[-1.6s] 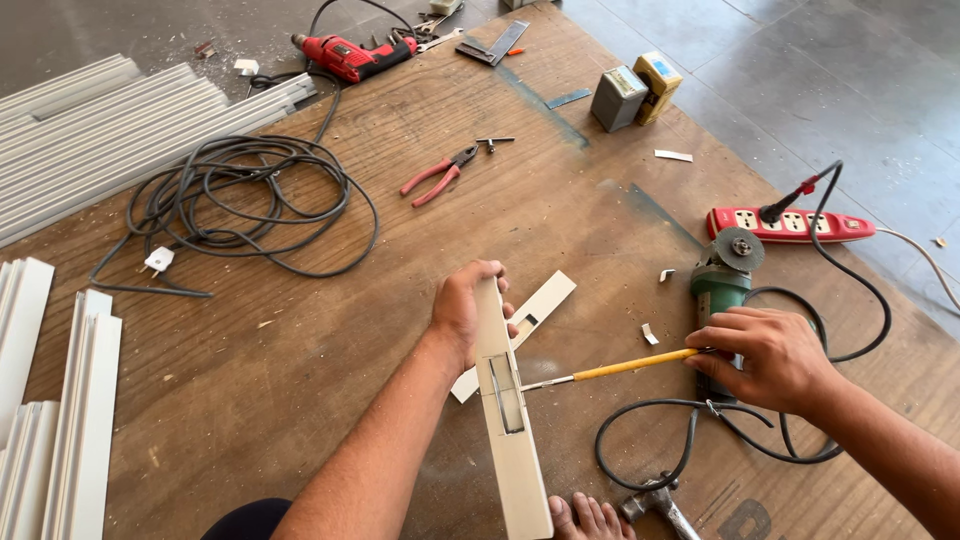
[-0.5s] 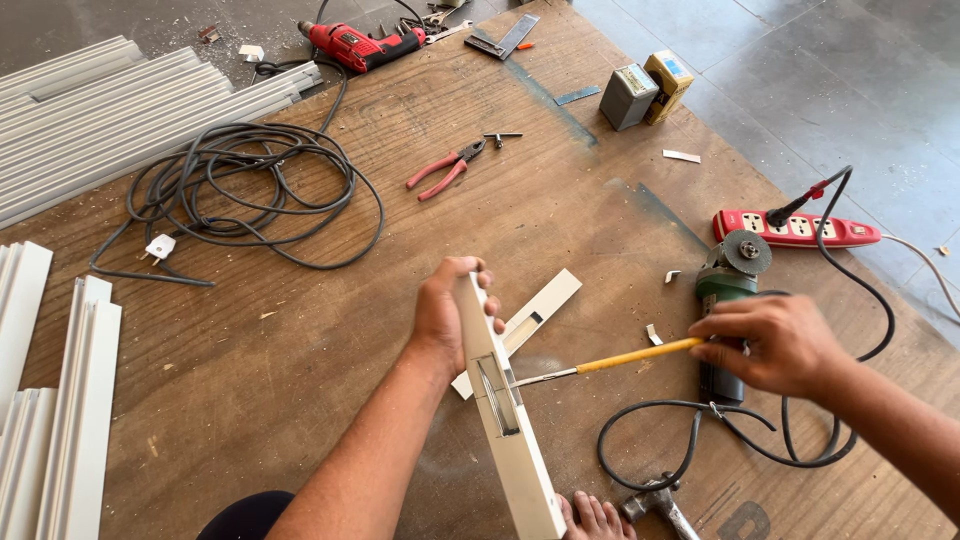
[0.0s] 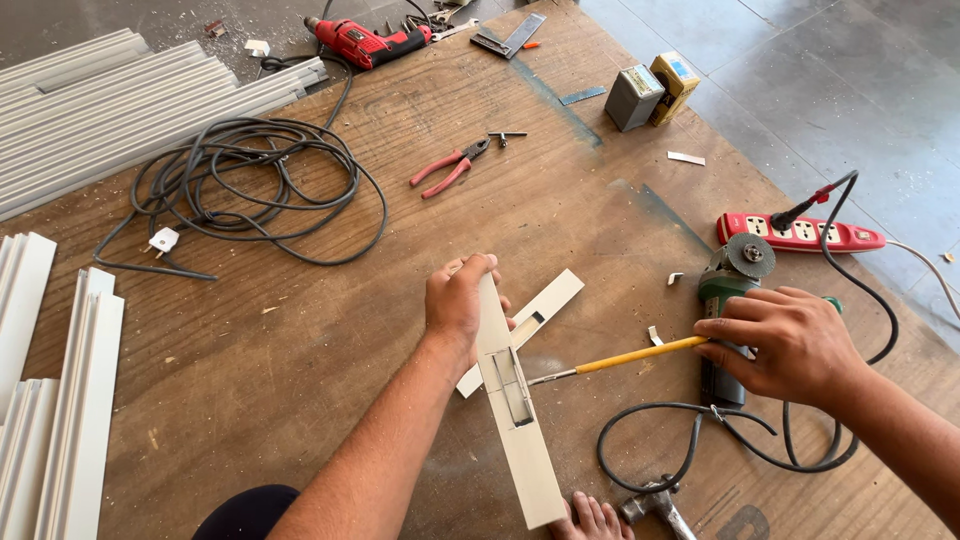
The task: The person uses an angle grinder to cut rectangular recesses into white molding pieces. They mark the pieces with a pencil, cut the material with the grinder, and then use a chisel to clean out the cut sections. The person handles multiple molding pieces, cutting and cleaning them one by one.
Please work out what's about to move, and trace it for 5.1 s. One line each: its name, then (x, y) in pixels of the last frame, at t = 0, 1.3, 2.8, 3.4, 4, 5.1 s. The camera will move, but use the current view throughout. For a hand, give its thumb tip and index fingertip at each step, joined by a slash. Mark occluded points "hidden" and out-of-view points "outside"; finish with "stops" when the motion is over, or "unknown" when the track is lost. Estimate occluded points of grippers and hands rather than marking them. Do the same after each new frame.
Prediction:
yellow chisel with green handle: (682, 343) (683, 348) (648, 409) (681, 341) (675, 321) (652, 359)
short white molding with recess: (513, 393) (534, 364) (483, 324) (494, 367) (486, 380) (489, 424)
left hand: (491, 259)/(491, 270) (455, 279)/(458, 278) (405, 251)/(409, 250) (462, 227)/(465, 232) (473, 224)/(473, 235) (509, 268)/(507, 274)
right hand: (698, 349)/(696, 327) (674, 381)/(665, 390) (682, 430)/(651, 388) (708, 349)/(666, 322) (698, 325)/(666, 305) (687, 359)/(643, 342)

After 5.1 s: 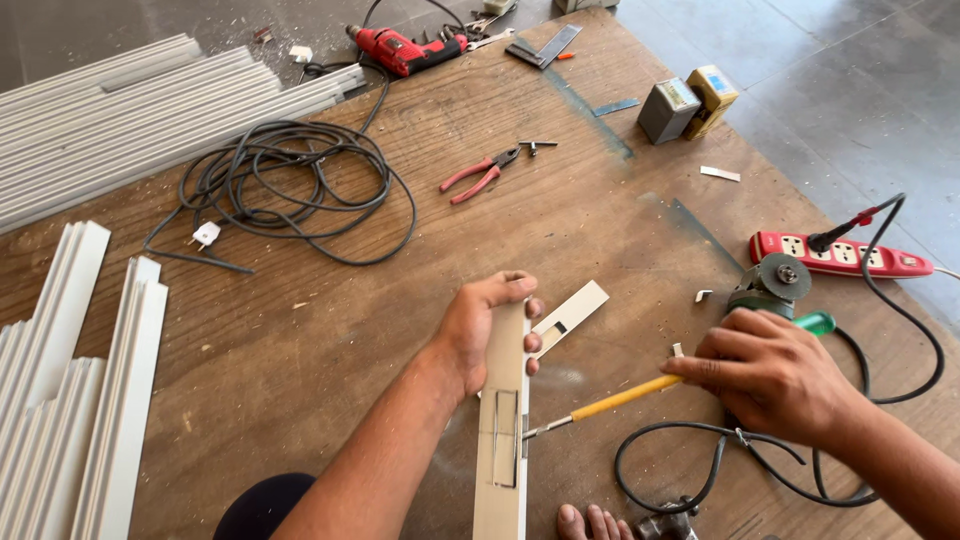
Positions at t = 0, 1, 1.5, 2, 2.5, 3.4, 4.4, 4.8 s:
yellow chisel with green handle: (672, 380) (709, 347) (587, 347) (751, 319) (581, 392) (635, 373) stops
short white molding with recess: (502, 435) (521, 383) (571, 438) (533, 440) (535, 385) (550, 402) (536, 365) (551, 354)
short white molding with recess: (546, 336) (546, 336) (546, 336) (546, 336) (546, 336) (529, 352) (513, 371) (505, 377)
small white rectangular offcut: hidden (520, 385) (559, 388) (660, 313) (664, 337) stops
left hand: (529, 281)/(527, 286) (491, 262)/(485, 265) (528, 315)/(535, 316) (509, 322)/(513, 331) (520, 265)/(518, 274) (495, 406)/(475, 366) (512, 417)/(503, 404) (501, 419)/(479, 399)
right hand: (708, 382)/(663, 362) (705, 364)/(707, 342) (568, 362)/(572, 345) (700, 312)/(700, 325) (565, 407)/(556, 399) (584, 397)/(563, 365) (532, 451)/(555, 393) (558, 423)/(570, 398)

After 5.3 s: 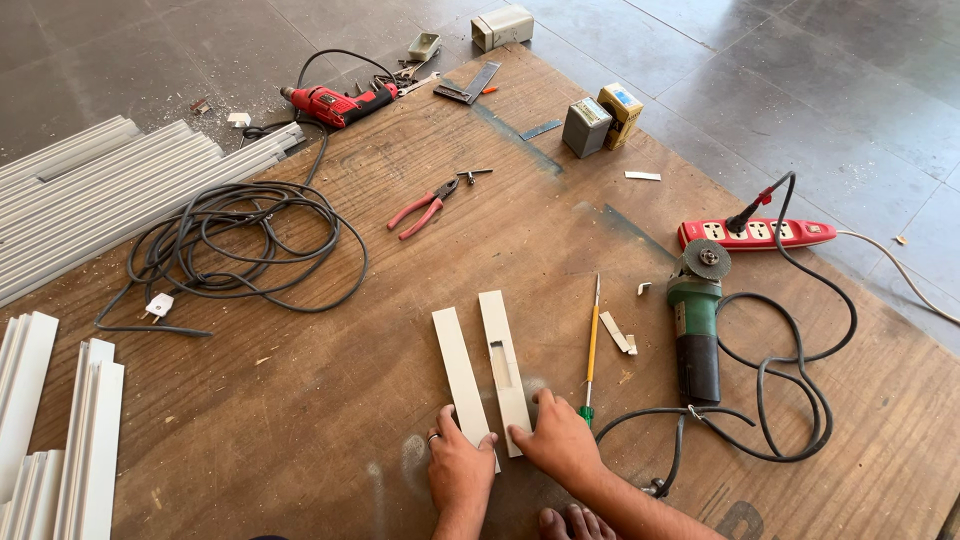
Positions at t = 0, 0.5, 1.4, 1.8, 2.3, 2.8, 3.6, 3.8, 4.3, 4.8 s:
short white molding with recess: (463, 386) (462, 388) (474, 384) (474, 381) (478, 380) (477, 369) (470, 382) stops
left hand: (493, 436)/(446, 409) (498, 437)/(450, 412) (474, 427)/(477, 409) (480, 423)/(468, 413) (523, 474)/(492, 408) (520, 461)/(487, 407) (502, 425)/(484, 403) stops
right hand: (514, 428)/(541, 400) (523, 420)/(525, 393) (489, 444)/(486, 415) (506, 419)/(519, 416) (560, 466)/(528, 395) (531, 458)/(519, 388) (515, 410)/(508, 388) (509, 411)/(503, 387) stops

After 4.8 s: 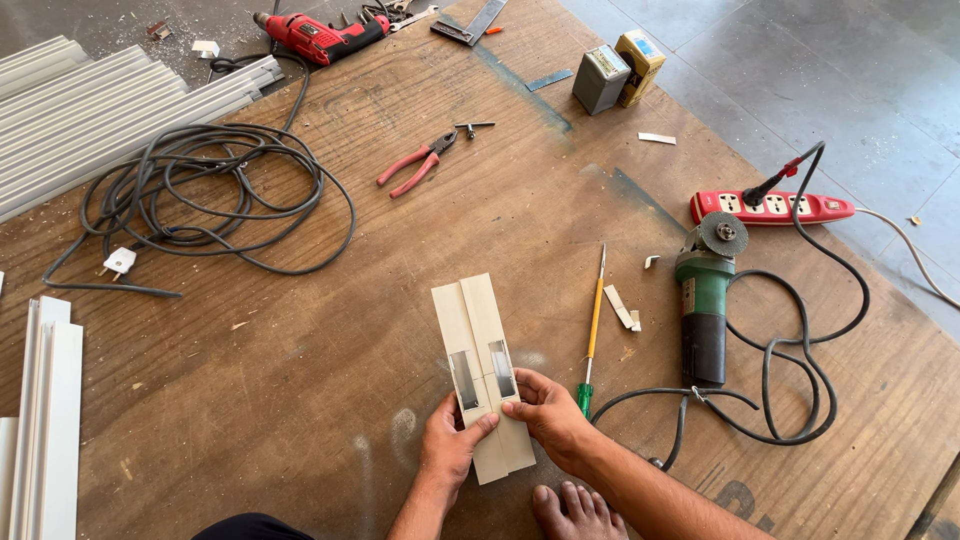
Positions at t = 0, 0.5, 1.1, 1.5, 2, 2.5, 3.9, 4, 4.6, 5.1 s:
short white molding with recess: (499, 368) (499, 370) (499, 372) (503, 376) (375, 371) outside hidden hidden hidden hidden
short white molding with recess: (468, 381) (467, 382) (469, 384) (477, 379) (355, 378) outside hidden hidden hidden hidden
long white molding: (50, 435) (50, 435) (50, 435) (50, 435) (50, 435) (50, 435) (245, 359) (245, 312) (433, 213) (433, 243)
left hand: (496, 415)/(484, 390) (496, 416)/(483, 393) (496, 417)/(483, 394) (492, 413)/(475, 388) (394, 412)/(361, 372) outside (35, 515)/(18, 401) (74, 406)/(100, 316) (470, 270)/(475, 260) (477, 326)/(444, 313)

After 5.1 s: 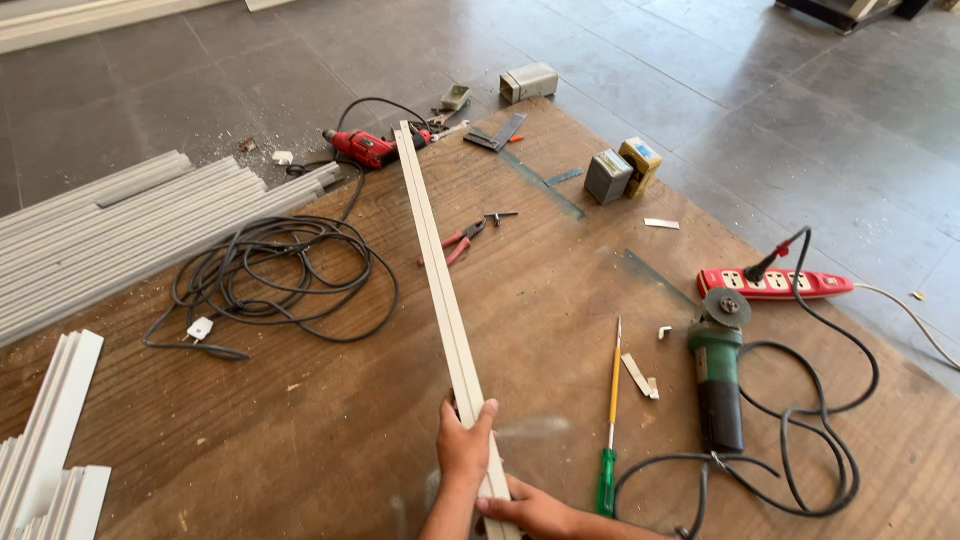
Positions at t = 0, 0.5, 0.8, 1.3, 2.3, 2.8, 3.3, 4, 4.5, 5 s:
long white molding: (451, 327) (463, 346) (483, 361) (513, 385) (524, 383) (514, 343) (504, 323) stops
green and black angle grinder: (718, 366) (718, 366) (718, 366) (718, 366) (718, 366) (718, 366) (717, 369) (652, 382) (605, 410) (614, 403)
left hand: (490, 405)/(460, 393) (506, 433)/(468, 433) (520, 420)/(477, 406) (575, 478)/(502, 430) (602, 516)/(532, 474) (602, 507)/(539, 481) (525, 432)/(496, 423) (677, 490)/(629, 412) (618, 501)/(619, 450) (636, 486)/(627, 443)
right hand: (483, 506)/(475, 484) (603, 503)/(606, 477) outside/(644, 516) outside/(626, 539) outside outside/(576, 531) (693, 365)/(744, 352) (629, 397)/(643, 391) (640, 364)/(586, 377) (647, 348)/(599, 385)

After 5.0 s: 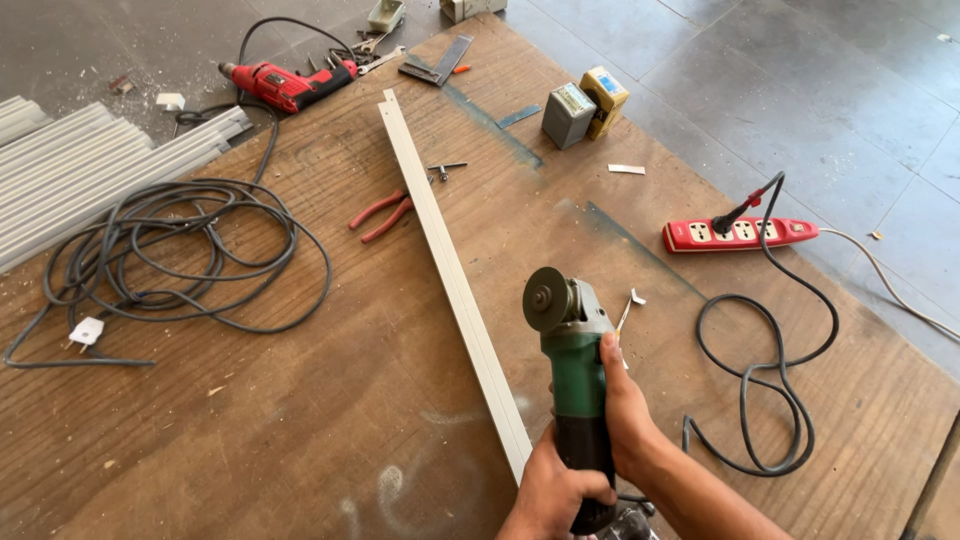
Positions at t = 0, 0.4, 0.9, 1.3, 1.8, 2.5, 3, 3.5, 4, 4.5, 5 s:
green and black angle grinder: (578, 387) (577, 383) (552, 354) stops
left hand: (604, 491)/(593, 436) (610, 458)/(598, 428) (553, 373)/(529, 347) (551, 370)/(535, 346) (552, 366)/(534, 347) (554, 367)/(533, 346) (551, 365)/(531, 346) (547, 366)/(531, 345) stops
right hand: (616, 336)/(563, 373) (551, 368)/(559, 364) (520, 342)/(540, 352) (518, 342)/(546, 359) (519, 342)/(546, 357) (521, 342)/(548, 357) (520, 342)/(552, 354) (516, 343)/(546, 358) (512, 340)/(542, 350) (511, 344)/(544, 355) (511, 347)/(541, 360)

